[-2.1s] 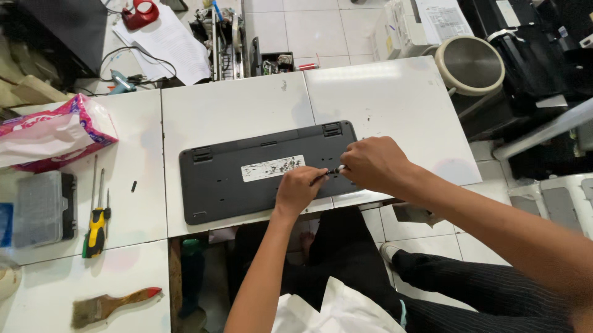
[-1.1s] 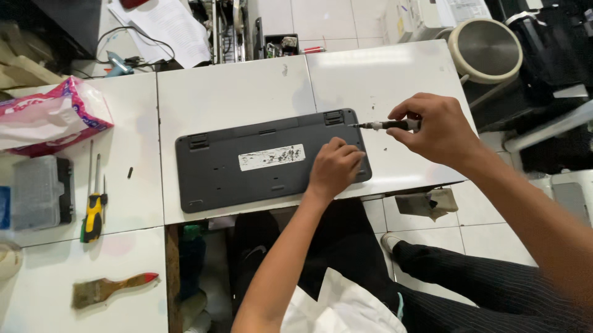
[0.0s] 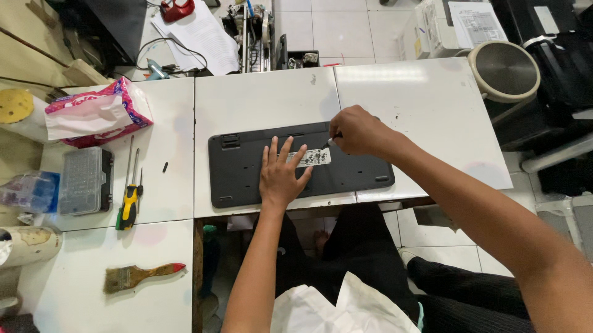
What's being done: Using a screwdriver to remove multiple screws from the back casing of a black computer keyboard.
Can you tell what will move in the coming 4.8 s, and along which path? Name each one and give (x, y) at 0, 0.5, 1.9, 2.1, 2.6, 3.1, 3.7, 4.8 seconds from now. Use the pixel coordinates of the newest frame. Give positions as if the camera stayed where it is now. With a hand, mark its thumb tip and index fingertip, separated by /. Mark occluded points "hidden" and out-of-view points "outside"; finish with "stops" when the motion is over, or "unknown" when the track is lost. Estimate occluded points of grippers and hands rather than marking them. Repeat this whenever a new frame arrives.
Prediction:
black and silver precision screwdriver: (333, 140) hidden (325, 139) (327, 139) (330, 142) (331, 142) hidden (357, 132)
left hand: (311, 168)/(305, 148) (311, 167)/(306, 147) (311, 167)/(306, 147) (311, 166)/(306, 147) (311, 166)/(306, 147) (311, 166)/(306, 147) (311, 166)/(306, 147) (342, 141)/(341, 139)
right hand: (337, 139)/(334, 137) (327, 132)/(327, 134) (331, 136)/(334, 132) (335, 136)/(338, 135) (334, 138)/(342, 142) (339, 136)/(342, 137) (330, 136)/(331, 136) (365, 126)/(364, 125)

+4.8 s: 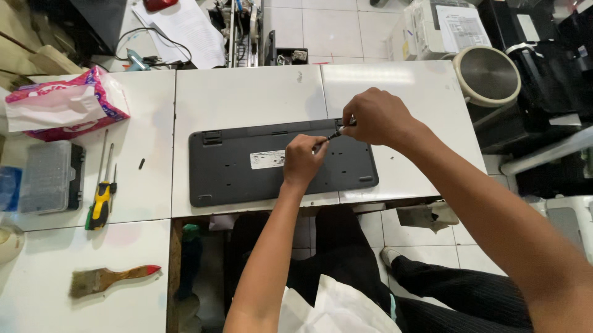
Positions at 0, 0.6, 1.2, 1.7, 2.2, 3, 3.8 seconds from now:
black and silver precision screwdriver: (340, 131) (396, 124) (342, 132) (304, 172) (259, 183) (254, 178) hidden
left hand: (326, 140)/(325, 138) (383, 155)/(382, 153) (281, 160)/(286, 151) (226, 162)/(232, 150) stops
right hand: (348, 126)/(347, 125) (401, 125)/(399, 121) (346, 132)/(346, 129) (308, 173)/(304, 169) (261, 182)/(263, 184) (259, 170)/(266, 177) (250, 176)/(253, 182)

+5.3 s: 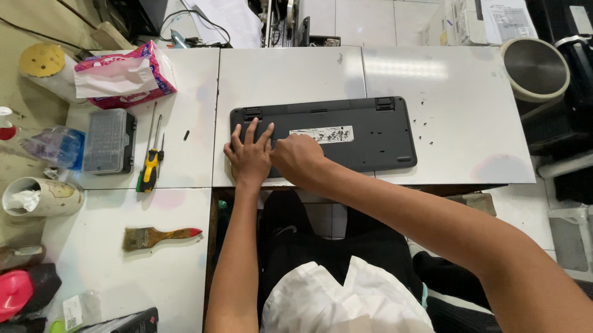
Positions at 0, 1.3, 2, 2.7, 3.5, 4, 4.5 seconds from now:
black and silver precision screwdriver: hidden (282, 165) (375, 123) (418, 121) (296, 133) (282, 136) hidden
left hand: (267, 142)/(273, 128) (283, 173)/(283, 168) (359, 142)/(354, 143) (388, 145)/(397, 136) (277, 157)/(269, 137) stops
right hand: (287, 161)/(290, 162) (297, 156)/(301, 155) (383, 120)/(390, 122) (420, 121)/(425, 114) (298, 133)/(294, 129) (287, 128)/(295, 132) (273, 129)/(274, 131)

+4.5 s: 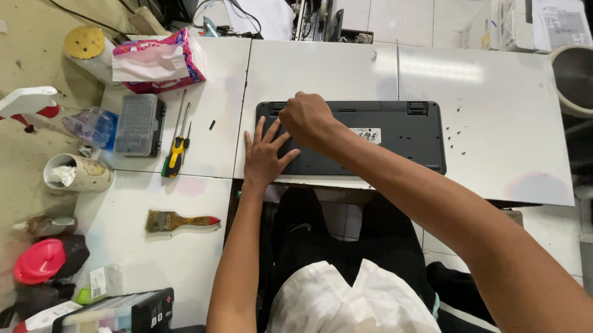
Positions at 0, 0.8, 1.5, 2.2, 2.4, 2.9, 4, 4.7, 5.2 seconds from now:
right hand: (299, 123)/(300, 125) (302, 126)/(307, 130) (307, 123)/(315, 132) (308, 124)/(314, 127) (305, 125)/(312, 134) (316, 130)/(321, 135) (300, 126)/(301, 126) (289, 130)/(289, 128) (304, 118)/(304, 120)

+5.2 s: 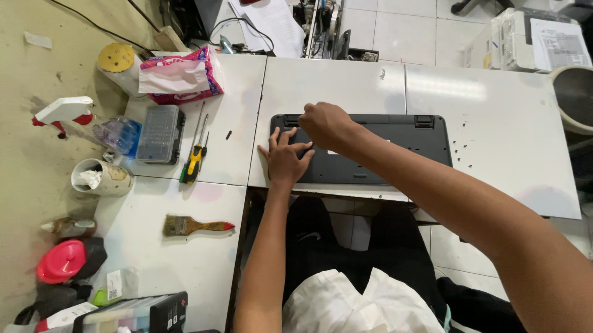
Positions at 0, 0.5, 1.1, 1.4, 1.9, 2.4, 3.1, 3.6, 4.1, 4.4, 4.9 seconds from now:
black and silver precision screwdriver: hidden hidden (326, 131) (338, 126) (359, 116) (376, 117) (424, 101) (413, 109) (346, 124) (334, 140) (289, 166)
left hand: (311, 152)/(311, 145) (311, 151)/(312, 147) (311, 150)/(311, 149) (311, 148)/(307, 147) (316, 142)/(309, 141) (308, 142)/(306, 138) (450, 159)/(446, 165) (417, 157)/(424, 142) (281, 152)/(279, 142) (278, 143)/(273, 125) (272, 171)/(267, 148)
right hand: (316, 130)/(316, 131) (322, 133)/(319, 133) (335, 128)/(331, 126) (346, 125)/(344, 120) (366, 119)/(365, 112) (383, 120)/(383, 112) (429, 108)/(436, 100) (417, 115)/(417, 109) (352, 127)/(348, 122) (341, 141)/(336, 135) (292, 166)/(289, 162)

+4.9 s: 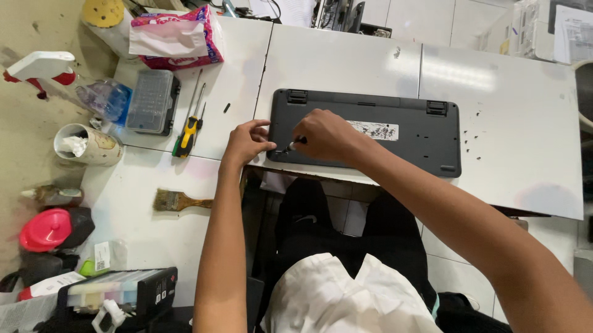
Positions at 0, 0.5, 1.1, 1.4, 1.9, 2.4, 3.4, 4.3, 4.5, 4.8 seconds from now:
black and silver precision screwdriver: (294, 144) (286, 145) hidden hidden hidden (270, 142) (421, 76) (514, 108) (458, 106) (352, 118)
left hand: (274, 149)/(270, 124) (274, 150)/(270, 128) (274, 147)/(270, 127) (264, 150)/(270, 127) (272, 149)/(272, 130) (278, 152)/(278, 148) (406, 143)/(401, 142) (449, 142)/(455, 133) (396, 142)/(397, 129) (312, 149)/(307, 136)
right hand: (297, 145)/(294, 141) (289, 140)/(292, 141) (274, 139)/(279, 143) (272, 144)/(277, 146) (276, 141)/(283, 145) (279, 135)/(286, 136) (434, 80)/(438, 75) (520, 118)/(528, 113) (472, 114)/(467, 104) (360, 121)/(350, 112)

